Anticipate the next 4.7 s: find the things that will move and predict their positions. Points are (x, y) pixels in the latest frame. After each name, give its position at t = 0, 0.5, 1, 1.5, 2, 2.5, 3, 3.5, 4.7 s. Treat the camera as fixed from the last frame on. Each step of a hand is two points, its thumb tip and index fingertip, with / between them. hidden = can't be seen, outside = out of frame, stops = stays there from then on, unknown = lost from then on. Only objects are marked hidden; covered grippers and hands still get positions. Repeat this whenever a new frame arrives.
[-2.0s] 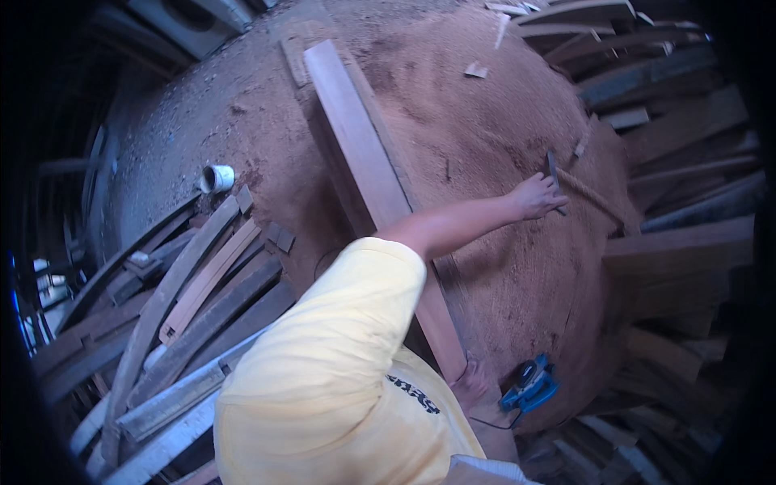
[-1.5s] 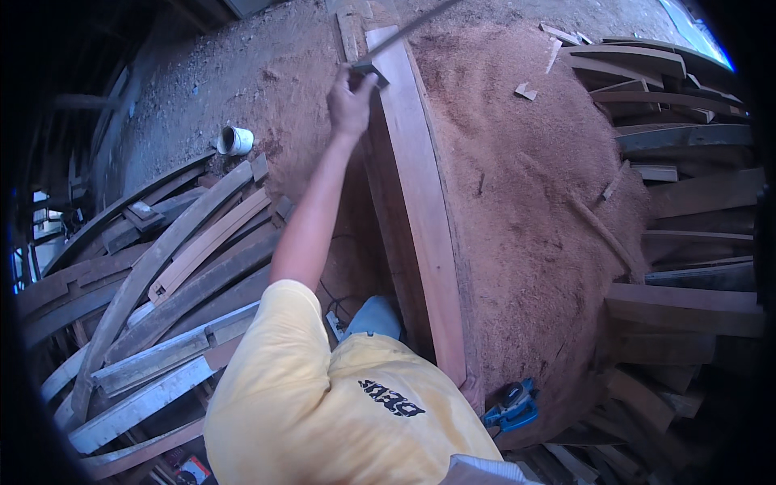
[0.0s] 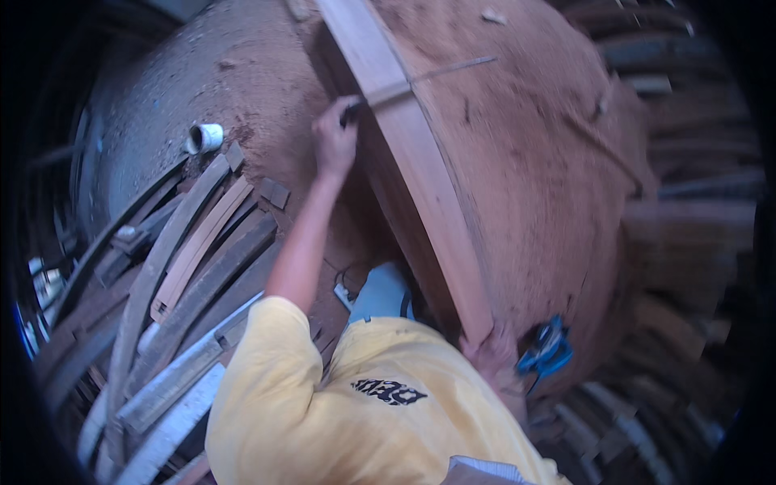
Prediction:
metal try square: (400, 87) (440, 171) (454, 245) (467, 266) (401, 218) (339, 244) (503, 192) (558, 222) (558, 222)
blue electric planer: (544, 349) (544, 349) (544, 349) (544, 349) (544, 349) (544, 349) (544, 349) (548, 341) (497, 350)
left hand: (355, 113)/(356, 101) (417, 245)/(417, 235) (444, 312)/(445, 306) (454, 332)/(454, 326) (400, 320)/(394, 315) (349, 314)/(346, 309) (488, 323)/(482, 305) (468, 324)/(451, 291) (423, 250)/(425, 221)
right hand: (461, 335)/(495, 313) (461, 332)/(498, 310) (469, 351)/(498, 334) (469, 347)/(496, 333) (458, 313)/(493, 289) (471, 333)/(500, 311) (529, 333)/(562, 329) (564, 332)/(558, 335) (508, 367)/(521, 350)

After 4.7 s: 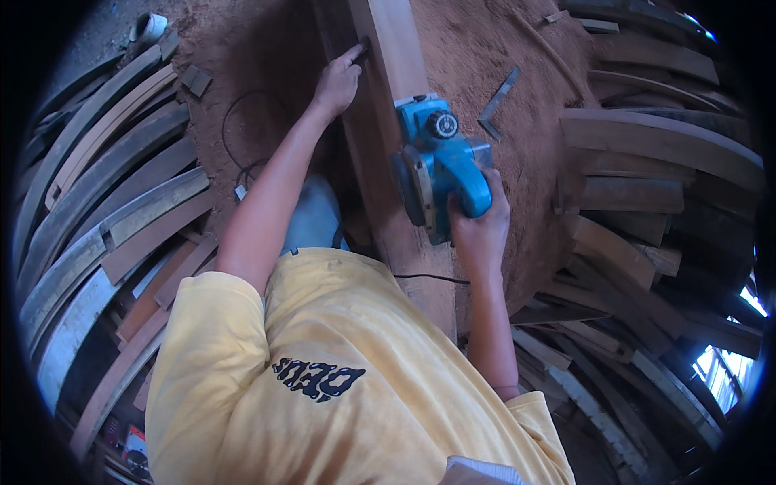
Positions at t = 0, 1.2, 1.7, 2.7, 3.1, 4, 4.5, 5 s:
blue electric planer: (439, 167) outside hidden (431, 137) (443, 184) outside hidden hidden
left hand: (354, 68)/(362, 46) (375, 161)/(391, 151) (380, 162)/(419, 147) outside outside (390, 258)/(392, 257) (374, 107)/(384, 66) (395, 123)/(420, 94)
right hand: (456, 195)/(472, 169) outside outside (450, 182)/(468, 142) (454, 228)/(471, 188) outside outside unknown

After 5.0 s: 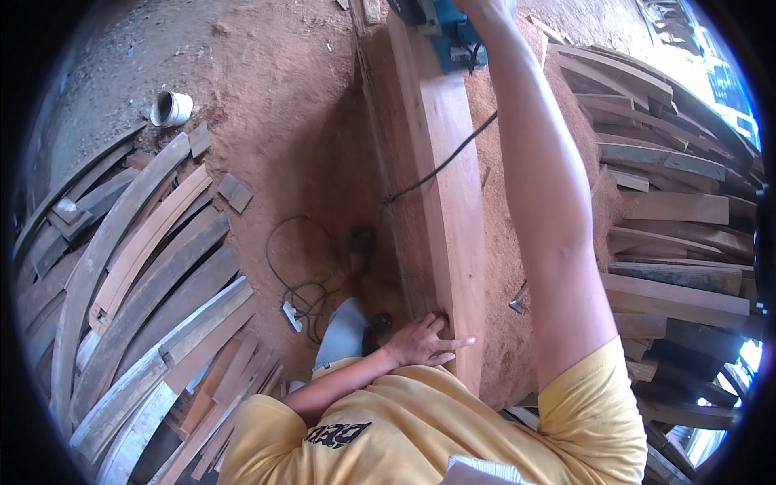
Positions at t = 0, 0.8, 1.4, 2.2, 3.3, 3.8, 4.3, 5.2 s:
blue electric planer: (446, 24) (493, 396) (476, 413) (475, 389) (454, 144) (402, 7) outside (482, 372)
left hand: (453, 355)/(474, 340) (391, 313)/(403, 294) (419, 273)/(465, 265) (448, 407)/(455, 389) (443, 352)/(464, 336) (442, 354)/(469, 346) (428, 335)/(460, 334) (446, 355)/(465, 330)
right hand: outside (495, 401)/(511, 384) (477, 411)/(491, 397) (488, 345)/(498, 324) (474, 117)/(473, 87) outside outside (500, 361)/(501, 361)

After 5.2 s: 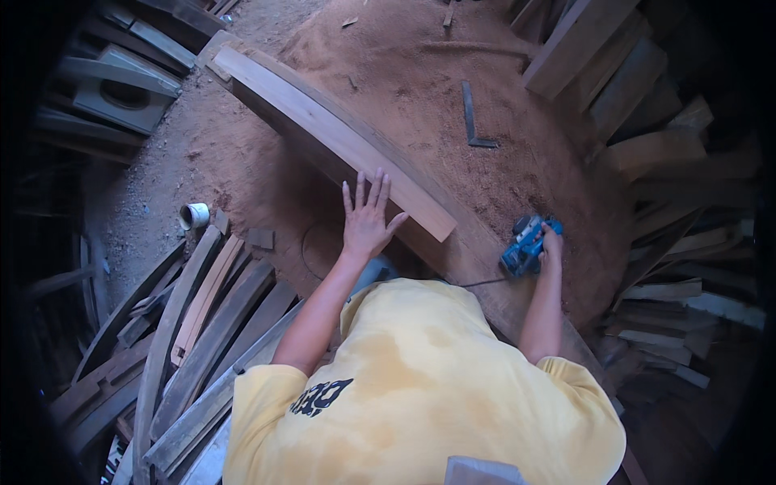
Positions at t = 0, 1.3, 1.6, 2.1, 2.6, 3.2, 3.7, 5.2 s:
metal try square: (469, 121) (476, 156) (413, 190) (413, 183) (415, 179) (307, 107) (320, 118) (232, 72)
left hand: (405, 214)/(388, 175) (404, 251)/(403, 239) (417, 228)/(416, 224) (398, 225)/(394, 220) (399, 224)/(396, 220) (292, 138)/(289, 137) (297, 146)/(295, 142) (229, 92)/(227, 99)
right hand: (543, 224)/(546, 225) (465, 165)/(480, 153) (427, 249)/(430, 218) (448, 238)/(453, 212) (433, 212)/(441, 209) (455, 208)/(456, 220) (463, 214)/(463, 230) (488, 210)/(490, 222)

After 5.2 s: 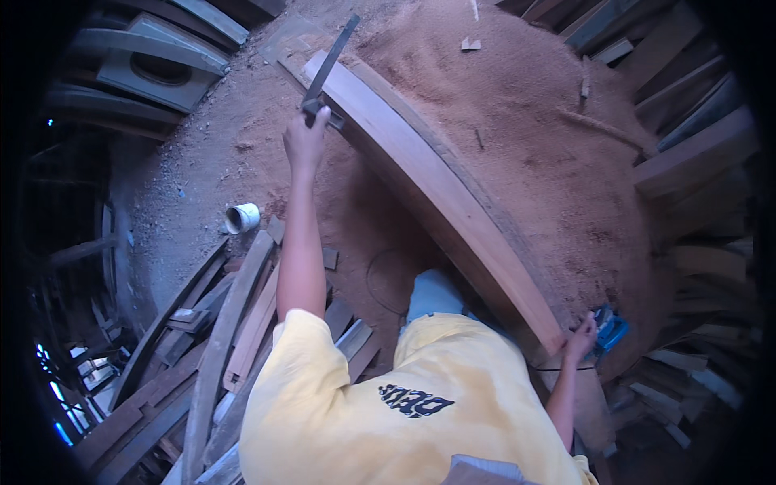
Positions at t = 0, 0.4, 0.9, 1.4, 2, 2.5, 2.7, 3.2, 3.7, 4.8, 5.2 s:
metal try square: (326, 70) (560, 217) (600, 229) stops
curved reddish wooden plank: (439, 194) (439, 194) (467, 193) (458, 196) (451, 217) (466, 230) (480, 233) stops
wooden marking gauge: hidden hidden hidden hidden hidden (666, 260) (666, 260) (666, 260) (666, 260) (610, 314) (577, 325)
left hand: (332, 110)/(325, 117) (551, 274)/(545, 277) (506, 307)/(498, 287) (482, 317)/(462, 300) (472, 321)/(456, 307) (486, 314)/(473, 298) (485, 323)/(500, 293) (501, 306)/(544, 309) (499, 304)/(541, 292) (621, 350)/(620, 323) (581, 350)/(584, 320)
right hand: (585, 313)/(580, 316) (561, 303)/(559, 293) (563, 304)/(587, 273) (520, 324)/(529, 301) (498, 340)/(516, 324) (572, 333)/(586, 329) (589, 325)/(598, 323) (609, 328)/(611, 327) (627, 293)/(639, 298) (635, 341)/(623, 327) (602, 370)/(618, 350)

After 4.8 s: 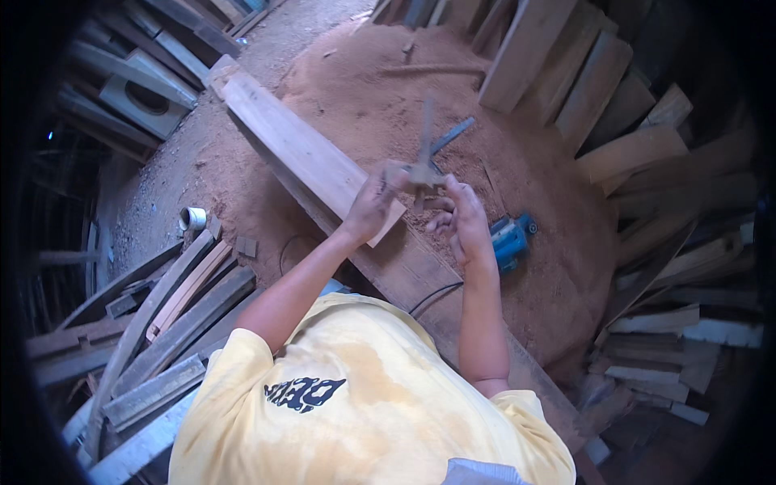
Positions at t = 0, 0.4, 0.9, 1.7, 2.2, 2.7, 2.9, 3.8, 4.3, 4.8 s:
curved reddish wooden plank: (310, 155) (310, 155) (310, 155) (299, 129) (287, 120) (271, 108) stops
wooden marking gauge: (423, 179) (361, 182) (360, 144) (360, 98) (348, 96) (303, 92) (301, 87) (302, 84) (292, 71) (300, 78)
left hand: (399, 175)/(413, 165) (314, 161)/(350, 162) (349, 160)/(342, 144) (293, 96)/(255, 103) (260, 113)/(250, 112) (261, 125)/(254, 112) (263, 124)/(257, 112) (264, 122)/(256, 111) (262, 118)/(256, 108) (262, 116)/(256, 106)
right hand: (448, 181)/(442, 185) (385, 208)/(409, 187) (359, 136)/(364, 130) (330, 81)/(338, 84) (309, 83)/(325, 82) (267, 96)/(286, 83) (265, 91)/(285, 77) (266, 88)/(287, 77) (264, 80)/(285, 69) (270, 83)/(286, 70)

